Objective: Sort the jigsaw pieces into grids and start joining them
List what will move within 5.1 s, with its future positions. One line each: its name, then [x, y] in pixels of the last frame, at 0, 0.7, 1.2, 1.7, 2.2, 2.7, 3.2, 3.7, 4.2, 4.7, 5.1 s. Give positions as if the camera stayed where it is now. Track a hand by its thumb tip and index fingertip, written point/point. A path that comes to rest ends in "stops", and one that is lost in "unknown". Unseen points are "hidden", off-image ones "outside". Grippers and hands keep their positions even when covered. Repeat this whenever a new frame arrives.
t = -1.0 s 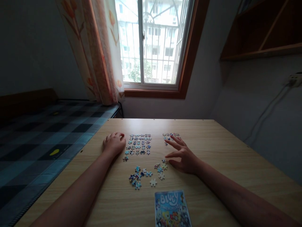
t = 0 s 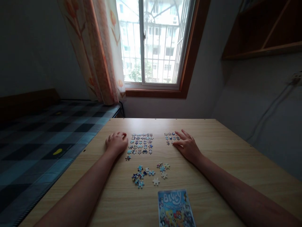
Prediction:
yellowish jigsaw piece: [167, 166] [167, 166] [167, 166] [179, 149] [177, 143] stops
blue and brown jigsaw piece: [160, 165] [160, 165] [160, 165] [160, 165] [160, 165] [160, 165] [160, 165] [160, 165] [180, 148] [180, 142] [180, 143]
right hand: [175, 144]/[173, 145] [175, 144]/[171, 142] [174, 164]/[167, 165] [181, 150]/[177, 150] [179, 145]/[176, 143] [180, 144]/[177, 142] [180, 143]/[176, 142] [168, 166]/[161, 163] [183, 149]/[180, 150] [182, 144]/[181, 144] [182, 143]/[180, 143]

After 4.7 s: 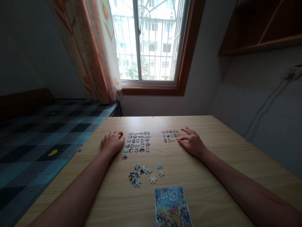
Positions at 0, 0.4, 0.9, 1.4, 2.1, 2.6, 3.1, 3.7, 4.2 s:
light blue jigsaw piece: [159, 166] [159, 166] [159, 166] [161, 165] [182, 140] stops
right hand: [180, 141]/[179, 141] [179, 140]/[178, 141] [180, 139]/[177, 138] [168, 165]/[161, 167] [184, 141]/[184, 142] [182, 140]/[181, 140] [182, 139]/[181, 139] [158, 170]/[155, 170] [162, 175]/[161, 174]

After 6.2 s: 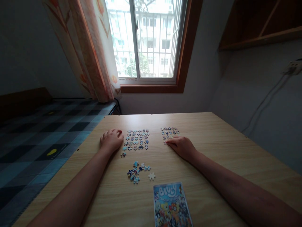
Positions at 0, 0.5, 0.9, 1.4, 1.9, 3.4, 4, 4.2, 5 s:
white jigsaw piece: [152, 176] [152, 176] [152, 176] [152, 176] [161, 165] [169, 153] [170, 143] stops
right hand: [168, 143]/[166, 144] [168, 144]/[166, 144] [168, 143]/[166, 144] [156, 175]/[151, 175] [162, 167]/[162, 168] [172, 154]/[171, 156] [173, 143]/[173, 146] [173, 143]/[172, 145] [173, 143]/[171, 143]

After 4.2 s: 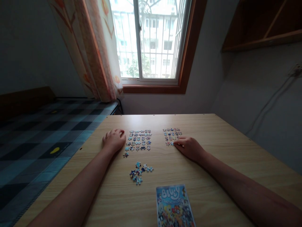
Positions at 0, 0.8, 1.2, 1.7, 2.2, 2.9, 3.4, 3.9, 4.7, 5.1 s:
pale blue patterned jigsaw piece: [151, 169] [151, 169] [151, 170] [166, 162] [168, 157] [179, 150] [176, 143] stops
left hand: [124, 135]/[123, 133] [124, 135]/[123, 133] [124, 135]/[123, 133] [124, 135]/[123, 133] [124, 135]/[123, 133] [123, 135]/[122, 133] [123, 135]/[123, 133] [123, 134]/[122, 132] [143, 146]/[147, 148] [127, 167]/[134, 172]
right hand: [175, 144]/[174, 147] [175, 144]/[174, 144] [158, 179]/[150, 170] [169, 164]/[168, 165] [170, 159]/[168, 159] [181, 152]/[178, 153] [180, 146]/[175, 145] [179, 146]/[175, 145] [181, 146]/[176, 145] [181, 145]/[178, 146]

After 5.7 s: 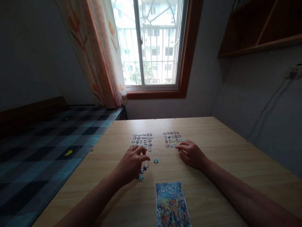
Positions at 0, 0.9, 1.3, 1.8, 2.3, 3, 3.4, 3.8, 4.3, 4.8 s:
turquoise jigsaw piece: [156, 161] [165, 160] [181, 146] stops
white and navy jigsaw piece: [146, 166] [150, 162] [150, 160] [151, 160] [153, 162] [168, 161] [184, 148] [183, 145] stops
left hand: [139, 161]/[151, 162] [146, 164]/[152, 165] [148, 164]/[152, 166] [148, 164]/[153, 166] [148, 164]/[154, 166] [143, 162]/[151, 164] [144, 163]/[151, 165] [145, 163]/[152, 165] [144, 161]/[150, 163] [132, 165]/[140, 172]
right hand: [179, 150]/[175, 149] [170, 164]/[167, 165] [184, 147]/[181, 148] [182, 147]/[179, 146] [182, 146]/[179, 145] [172, 164]/[168, 165] [186, 149]/[183, 151] [184, 145]/[182, 147] stops

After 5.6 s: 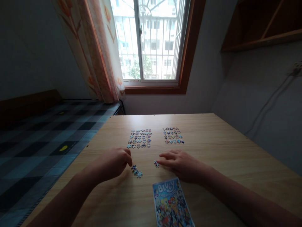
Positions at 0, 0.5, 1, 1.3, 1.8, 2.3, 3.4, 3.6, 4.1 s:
blue and white jigsaw piece: [157, 164] [162, 153] [163, 152] [164, 152] [169, 147] stops
dark blue jigsaw piece: [134, 167] [143, 163] [149, 162] [149, 162] [150, 162] [150, 162] [171, 159] [175, 149] [173, 147]
left hand: [126, 162]/[133, 169] [136, 163]/[145, 165] [135, 165]/[146, 170] [138, 166]/[148, 170] [139, 163]/[148, 166] [139, 163]/[149, 164] [140, 160]/[149, 160] stops
right hand: [170, 165]/[157, 162] [169, 159]/[162, 158] [170, 159]/[163, 157] [170, 158]/[164, 156] [174, 151]/[169, 149] [174, 151]/[168, 149] [175, 161]/[172, 161] [178, 150]/[177, 152] [176, 147]/[173, 147]

